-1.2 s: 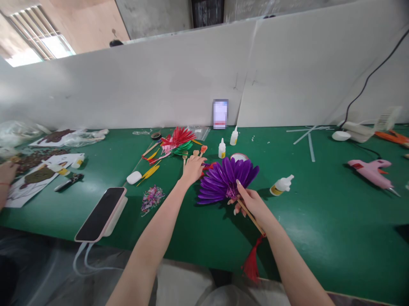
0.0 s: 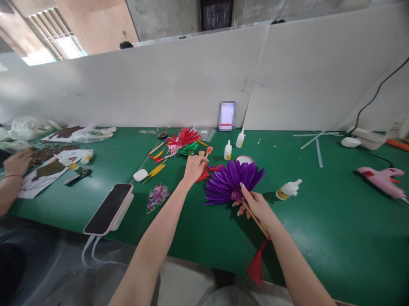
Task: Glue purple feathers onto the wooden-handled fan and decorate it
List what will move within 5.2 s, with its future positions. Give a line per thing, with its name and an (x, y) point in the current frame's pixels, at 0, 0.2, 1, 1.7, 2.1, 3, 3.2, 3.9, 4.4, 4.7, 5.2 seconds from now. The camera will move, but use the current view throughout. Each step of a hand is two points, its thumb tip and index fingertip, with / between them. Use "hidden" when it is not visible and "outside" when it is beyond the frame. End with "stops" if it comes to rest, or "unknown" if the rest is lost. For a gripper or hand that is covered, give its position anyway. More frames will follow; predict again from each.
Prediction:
purple feather fan with wooden handle and red tassel: (236, 188) (236, 188) (236, 188) (235, 187) (236, 188) (226, 193) stops
single purple feather: hidden hidden hidden hidden (203, 155) (224, 159) (224, 161) (217, 163) stops
left hand: (205, 162)/(208, 163) (207, 165)/(210, 162) (210, 168)/(210, 165) (205, 162)/(205, 161) (197, 154)/(198, 153) (214, 155)/(212, 150) (223, 164)/(223, 165) (225, 165)/(219, 171) (226, 167)/(217, 173) stops
right hand: (239, 186)/(238, 199) (239, 186)/(238, 199) (238, 186)/(238, 200) (238, 186)/(238, 202) (236, 190)/(239, 201) (228, 169)/(227, 174) (227, 173)/(226, 178) (224, 178)/(224, 184) (222, 183)/(221, 187) (223, 186)/(220, 187) (224, 186)/(220, 188)

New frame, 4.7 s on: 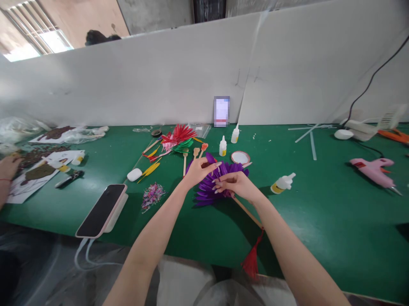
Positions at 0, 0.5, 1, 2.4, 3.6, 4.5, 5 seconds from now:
purple feather fan with wooden handle and red tassel: (219, 191) (219, 191) (219, 191) (219, 191) (217, 182) (225, 179) (228, 178)
single purple feather: (213, 162) (212, 161) (210, 160) (182, 158) (173, 154) (201, 162) (209, 164)
left hand: (221, 165)/(213, 170) (221, 166)/(214, 171) (219, 164)/(213, 170) (192, 158)/(189, 154) (180, 151)/(178, 149) (208, 163)/(205, 165) (216, 167)/(212, 168)
right hand: (217, 183)/(215, 184) (218, 183)/(214, 185) (217, 184)/(215, 185) (165, 198)/(168, 193) (225, 203)/(226, 194) (225, 196)/(226, 194) (227, 195)/(228, 194)

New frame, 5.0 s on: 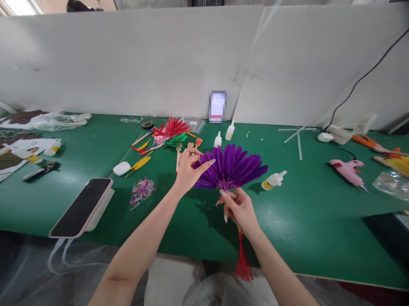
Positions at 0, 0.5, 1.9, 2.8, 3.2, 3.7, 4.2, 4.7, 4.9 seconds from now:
purple feather fan with wooden handle and red tassel: (227, 174) (228, 177) (229, 181) (229, 180) (229, 180) (228, 180) (218, 174) (221, 184) (225, 189)
left hand: (212, 163)/(207, 164) (215, 164)/(206, 164) (209, 161)/(205, 160) (209, 161)/(204, 162) (189, 149)/(190, 152) (176, 156)/(173, 155) (181, 167)/(180, 161) (181, 164)/(177, 163) (179, 161)/(177, 162)
right hand: (222, 191)/(222, 190) (222, 191)/(224, 197) (221, 189)/(226, 207) (222, 188)/(226, 207) (222, 188)/(226, 207) (225, 186)/(227, 207) (217, 176)/(220, 196) (222, 186)/(224, 202) (230, 190)/(229, 203)

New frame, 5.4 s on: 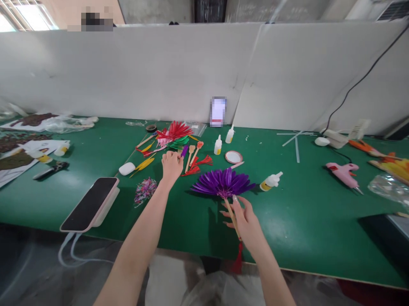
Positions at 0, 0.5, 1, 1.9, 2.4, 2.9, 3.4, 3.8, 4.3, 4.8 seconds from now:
single purple feather: (185, 151) (220, 162) (222, 159) (229, 159) (230, 161) (232, 162) (233, 162) (232, 161) (233, 163) (233, 165)
left hand: (181, 158)/(180, 160) (210, 168)/(206, 170) (209, 172)/(206, 175) (213, 170)/(215, 170) (215, 171)/(217, 170) (219, 170)/(218, 169) (220, 171)/(219, 172) (219, 170)/(218, 170) (221, 169)/(219, 171) (222, 170)/(218, 175)
right hand: (235, 197)/(237, 195) (236, 176)/(240, 171) (226, 165)/(225, 167) (234, 164)/(229, 166) (233, 165)/(229, 166) (234, 165)/(230, 166) (238, 164)/(231, 168) (239, 163)/(230, 166) (238, 165)/(231, 169) (239, 168)/(235, 172)

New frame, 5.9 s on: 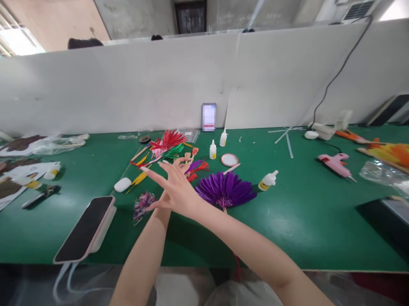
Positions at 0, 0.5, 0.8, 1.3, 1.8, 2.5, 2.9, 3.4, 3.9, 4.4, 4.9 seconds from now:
single purple feather: (195, 167) (197, 176) (200, 173) (197, 175) (196, 172) (201, 174) stops
right hand: (153, 199)/(151, 172) (206, 179)/(203, 179) (207, 176)/(206, 181) (206, 177)/(205, 184) (202, 184)/(202, 188) (203, 189)/(202, 193) (203, 190)/(202, 195) (202, 195)/(203, 195) (203, 196)/(203, 195) (204, 196)/(199, 196) (203, 189)/(205, 199)

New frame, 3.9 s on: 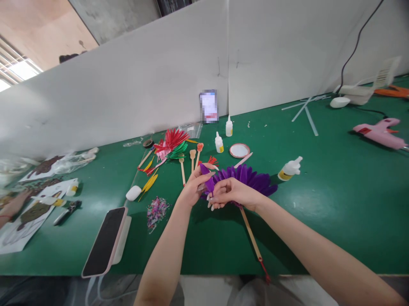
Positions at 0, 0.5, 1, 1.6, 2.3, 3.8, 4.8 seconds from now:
single purple feather: (207, 177) (205, 176) (206, 177) (204, 175) (196, 171) (187, 174) (193, 172)
left hand: (213, 175)/(212, 169) (209, 174)/(209, 168) (210, 174)/(209, 169) (212, 172)/(213, 166) (202, 168)/(201, 162) unknown
right hand: (213, 201)/(214, 199) (214, 202)/(209, 200) (211, 194)/(216, 204) (209, 191)/(216, 199) (208, 193)/(215, 204) (184, 180)/(183, 182) (204, 186)/(204, 188)

